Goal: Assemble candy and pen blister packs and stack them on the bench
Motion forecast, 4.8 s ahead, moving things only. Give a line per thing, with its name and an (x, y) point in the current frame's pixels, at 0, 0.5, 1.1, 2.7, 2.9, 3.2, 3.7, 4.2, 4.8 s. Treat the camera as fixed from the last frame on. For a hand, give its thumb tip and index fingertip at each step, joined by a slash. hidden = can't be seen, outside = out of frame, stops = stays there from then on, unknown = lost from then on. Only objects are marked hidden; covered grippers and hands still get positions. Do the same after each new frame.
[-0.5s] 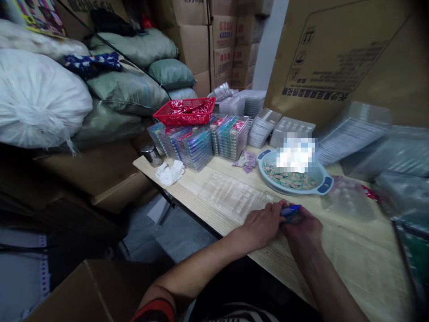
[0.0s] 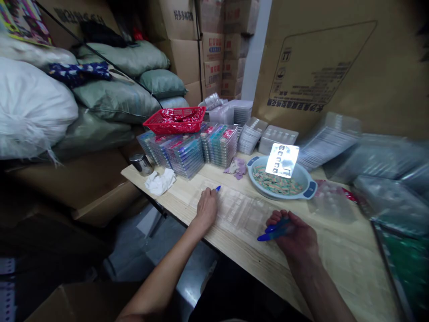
blue and teal pen: hidden hidden (256, 205) (241, 206) stops
blue and teal pen: hidden hidden (265, 233) hidden hidden hidden (271, 217) stops
blue and teal pen: hidden hidden hidden hidden hidden hidden outside (373, 268) (373, 268)
left hand: (209, 200)/(215, 196) (269, 231)/(267, 219) (251, 214)/(252, 210) (280, 226)/(280, 222) (292, 238)/(286, 219) (284, 233)/(281, 217) (343, 306)/(362, 284) (337, 290)/(351, 280) (304, 266)/(316, 252)

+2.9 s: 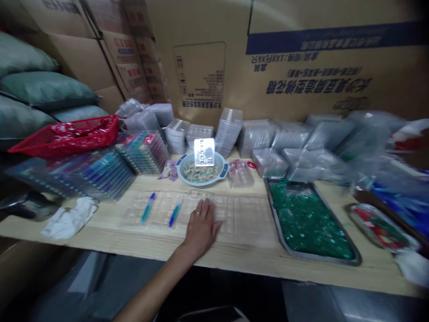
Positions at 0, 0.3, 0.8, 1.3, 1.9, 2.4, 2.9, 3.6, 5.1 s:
blue and teal pen: hidden hidden (351, 204) (265, 216) stops
blue and teal pen: hidden hidden hidden hidden hidden (290, 204) (232, 210) stops
left hand: (216, 221)/(212, 206) (211, 220)/(209, 207) (249, 254)/(255, 232) (248, 244)/(253, 232) (224, 240)/(229, 224) (220, 237)/(226, 223) (219, 239)/(225, 224) (256, 238)/(263, 220) (267, 245)/(263, 217)

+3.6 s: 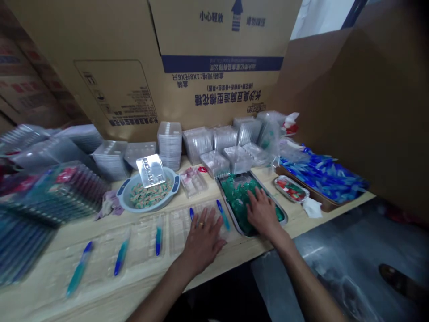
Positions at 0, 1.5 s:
left hand: (219, 241)/(220, 221) (228, 244)/(220, 218)
right hand: (250, 205)/(248, 193) (234, 204)/(230, 199)

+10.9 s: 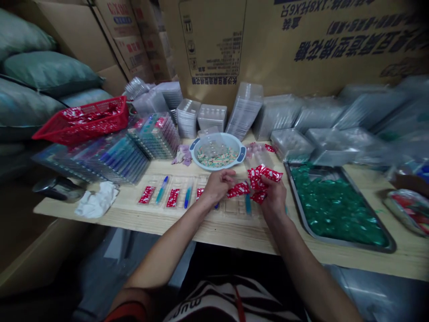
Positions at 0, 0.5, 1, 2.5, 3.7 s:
bunch of red candy packets: (263, 182) (279, 186) (279, 193) (272, 188) hidden
red candy packet: (238, 190) (234, 195) (231, 201) stops
left hand: (233, 184)/(235, 174) (232, 192)/(237, 190) (275, 175)/(269, 177) (252, 162)/(265, 169) unknown
right hand: (261, 176)/(265, 170) (275, 180)/(280, 170) (275, 186)/(276, 174) (275, 166)/(265, 170) (284, 172)/(277, 171)

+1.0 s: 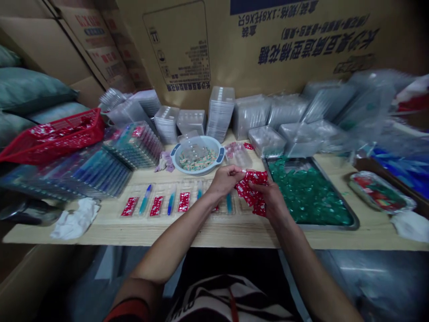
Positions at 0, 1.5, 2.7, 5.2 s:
bunch of red candy packets: (253, 191) (246, 186) hidden hidden
left hand: (248, 174)/(244, 176) (226, 164)/(239, 169) unknown
right hand: (248, 184)/(250, 173) (246, 165)/(238, 170) (256, 170)/(252, 169) (245, 210)/(237, 199)

